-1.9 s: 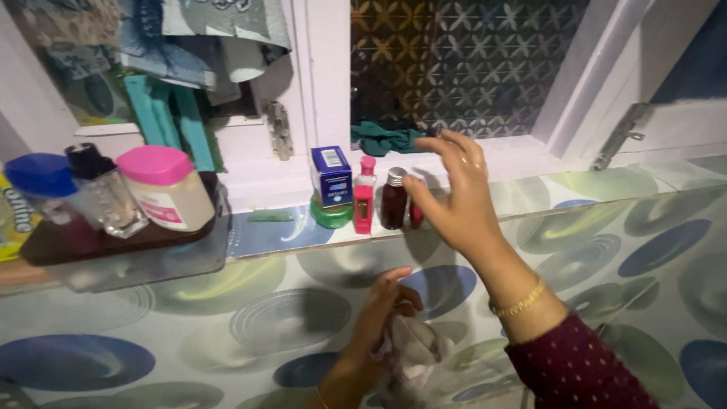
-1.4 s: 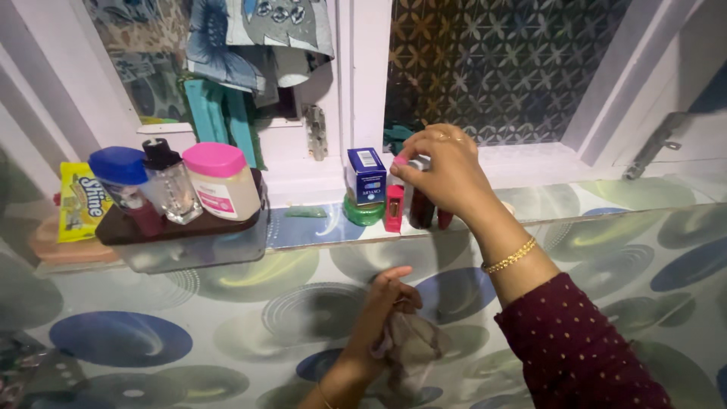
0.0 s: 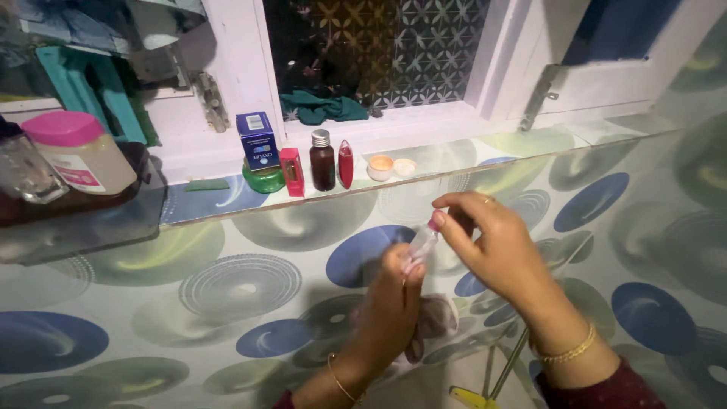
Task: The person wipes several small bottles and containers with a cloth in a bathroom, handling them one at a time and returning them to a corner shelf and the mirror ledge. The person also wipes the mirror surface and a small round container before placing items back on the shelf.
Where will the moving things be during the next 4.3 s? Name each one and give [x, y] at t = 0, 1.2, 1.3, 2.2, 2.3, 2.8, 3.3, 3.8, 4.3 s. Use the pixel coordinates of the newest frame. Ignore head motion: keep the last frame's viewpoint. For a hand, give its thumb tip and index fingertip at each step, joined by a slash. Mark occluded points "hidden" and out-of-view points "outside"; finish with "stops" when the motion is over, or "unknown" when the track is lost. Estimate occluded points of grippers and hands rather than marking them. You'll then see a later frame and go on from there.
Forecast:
small clear bottle with pink cap: [423, 241] [447, 236] [446, 236] [455, 237] [455, 237] [451, 158] [440, 167] [437, 166] [440, 161]
purple and white cloth: [432, 323] [451, 305] [450, 307] [451, 313] [451, 314] [452, 315] [443, 317] stops
left hand: [420, 268]/[411, 249] [452, 255]/[442, 237] [451, 257]/[443, 239] [457, 260]/[441, 239] [457, 261]/[441, 239] [451, 261]/[432, 236] [439, 260]/[424, 238] [436, 261]/[419, 235] [435, 259]/[415, 229]
right hand: [440, 222]/[441, 208] [481, 229]/[445, 222] [456, 245]/[446, 224] [449, 247]/[482, 211] [448, 246]/[481, 210] [459, 172]/[451, 148] [461, 172]/[435, 164] [459, 168]/[432, 161] [459, 163]/[437, 157]

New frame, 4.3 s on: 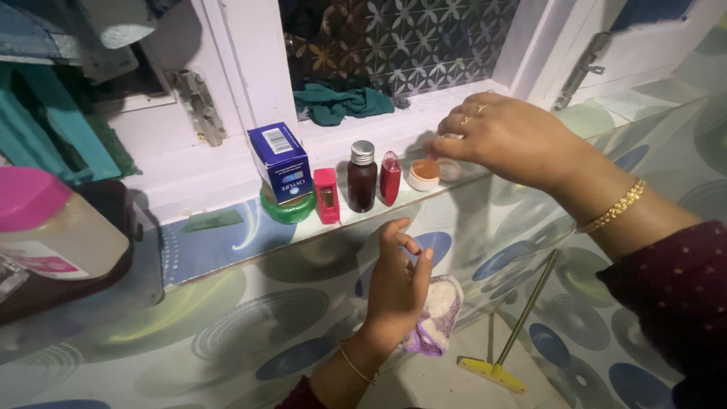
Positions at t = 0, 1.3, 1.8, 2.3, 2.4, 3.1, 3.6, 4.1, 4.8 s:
small clear bottle with pink cap: [435, 148] [467, 197] [457, 229] [439, 236] [441, 237] [447, 246] [493, 148] [486, 137] [487, 132]
purple and white cloth: [435, 315] [438, 327] [441, 327] [426, 330] [425, 331] [436, 338] [436, 346] stops
left hand: [429, 254]/[405, 222] [442, 264]/[424, 227] [430, 257]/[423, 234] [414, 257]/[409, 241] [412, 260]/[406, 240] [425, 274]/[419, 246] [439, 274]/[430, 247] [438, 272]/[430, 253] [434, 274]/[428, 256]
right hand: [457, 151]/[433, 144] [471, 199]/[484, 163] [487, 198]/[469, 190] [458, 225]/[442, 197] [458, 221]/[444, 200] [452, 241]/[445, 213] [480, 145]/[498, 100] [467, 151]/[486, 92] [455, 188]/[461, 159]

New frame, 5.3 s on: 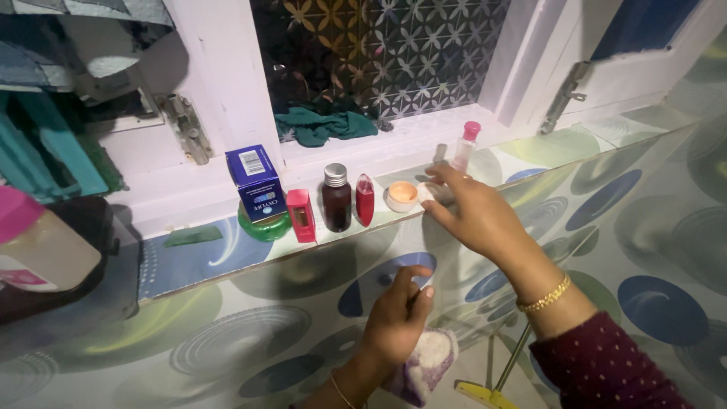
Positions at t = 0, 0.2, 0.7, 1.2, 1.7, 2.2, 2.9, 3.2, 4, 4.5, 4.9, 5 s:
small round jar of orange cream: [402, 195] [402, 195] [402, 195] [410, 194] [444, 227] [444, 257] [444, 279] [468, 281] [483, 288] [480, 281] [464, 279] [463, 278]
small round white lid: [428, 192] [429, 230] [404, 260] [400, 268] [416, 274] [414, 279] [407, 278] [410, 277] [422, 287] [445, 285] [464, 275] [463, 273]
purple and white cloth: [429, 364] [427, 364] [417, 351] [412, 354] [421, 362] [417, 368] [411, 364] [414, 363] [420, 375] [433, 367] [434, 345] [432, 343]
left hand: [429, 294]/[424, 279] [412, 277]/[424, 266] [395, 264]/[409, 246] [391, 271]/[402, 250] [402, 275]/[416, 259] [406, 279]/[418, 264] [401, 276]/[409, 257] [401, 277]/[413, 260] [416, 288]/[425, 273] [447, 302]/[440, 268] [462, 291]/[456, 254] [462, 291]/[455, 255]
right hand: [428, 205]/[432, 170] [434, 245]/[439, 203] [421, 251]/[432, 209] [401, 210]/[431, 163] [435, 243]/[457, 200] [443, 276]/[452, 236] [455, 288]/[438, 252] [482, 297]/[458, 257] [492, 270]/[465, 274] [488, 256]/[464, 275] [473, 264]/[450, 262] [471, 264]/[450, 261]

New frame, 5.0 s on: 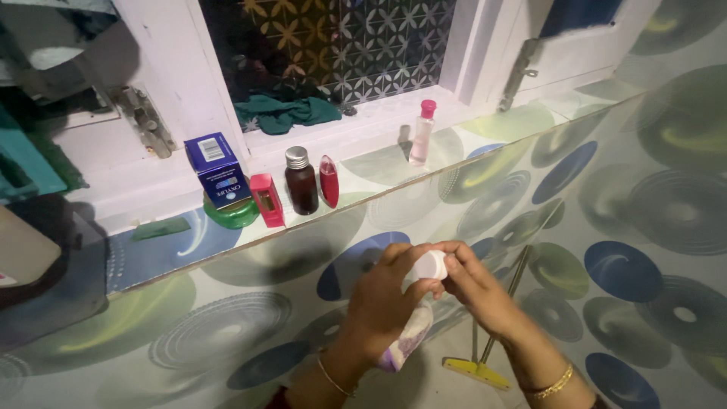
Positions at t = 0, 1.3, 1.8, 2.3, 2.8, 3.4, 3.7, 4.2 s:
small clear bottle with pink cap: [421, 134] [421, 134] [421, 134] [421, 134] [415, 142] [319, 360] outside hidden
small round jar of orange cream: [436, 272] [429, 278] [392, 207] [343, 184] [342, 177] stops
small round white lid: [429, 266] [430, 271] [391, 201] [341, 176] [342, 169] stops
purple and white cloth: [408, 336] [388, 344] [374, 313] [351, 324] [363, 334] [339, 377] [340, 397] outside
left hand: [437, 285]/[432, 250] [374, 250]/[389, 263] [333, 240]/[351, 253] [315, 259]/[329, 272] [355, 279]/[351, 274] [344, 301]/[347, 270] [361, 296]/[364, 276] [303, 363]/[315, 317]
right hand: [450, 259]/[431, 257] [447, 266]/[421, 254] [386, 219]/[397, 188] [339, 194]/[357, 165] [417, 154]/[427, 132] [378, 310]/[374, 286] [376, 319]/[377, 298] [345, 343]/[340, 325]

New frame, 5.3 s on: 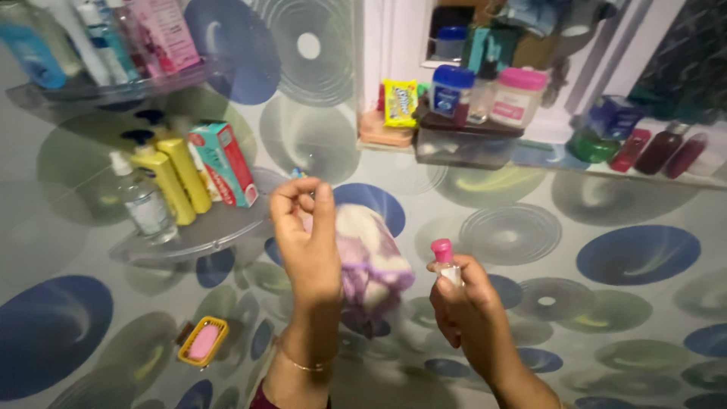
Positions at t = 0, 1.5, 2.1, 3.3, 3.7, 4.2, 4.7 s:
small clear bottle with pink cap: [449, 270] hidden [455, 306] [446, 306] [440, 306] [441, 300] [441, 298]
purple and white cloth: [369, 264] [445, 285] [406, 287] [402, 310] [407, 309] [406, 318] [410, 309]
left hand: [328, 196]/[318, 188] [408, 277]/[434, 257] [367, 268]/[376, 253] [417, 280]/[430, 266] [423, 285]/[428, 267] [424, 290]/[432, 266] [430, 286]/[436, 261]
right hand: [443, 280]/[434, 271] [451, 305]/[457, 278] [464, 299]/[461, 264] [456, 293]/[444, 258] [455, 294]/[448, 263] [451, 294]/[448, 265] [455, 287]/[440, 278]

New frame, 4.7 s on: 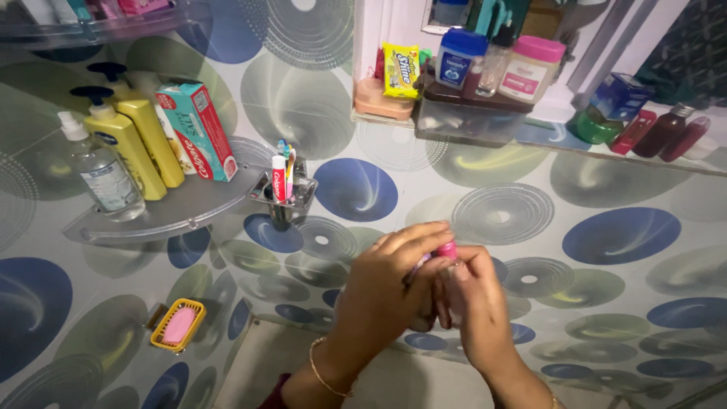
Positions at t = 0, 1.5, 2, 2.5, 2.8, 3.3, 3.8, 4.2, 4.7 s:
small clear bottle with pink cap: [450, 276] [470, 277] [506, 247] [503, 237] [463, 244] [450, 250] [452, 247] [446, 244] [417, 244]
purple and white cloth: [420, 290] [436, 274] [435, 299] [434, 312] [439, 320] [434, 329] [431, 345] [431, 342] [426, 340]
left hand: [442, 265]/[446, 238] [451, 260]/[446, 225] [427, 267]/[432, 258] [440, 279]/[439, 271] [447, 286]/[435, 258] [440, 287]/[428, 273] [439, 285]/[431, 285] [434, 282]/[425, 285] [411, 272]/[415, 278]
right hand: [461, 264]/[444, 254] [497, 247]/[461, 250] [551, 201]/[511, 250] [524, 203]/[503, 243] [499, 201]/[473, 236] [481, 208]/[446, 232] [473, 210]/[456, 237] [469, 208]/[447, 237] [453, 204]/[422, 219]

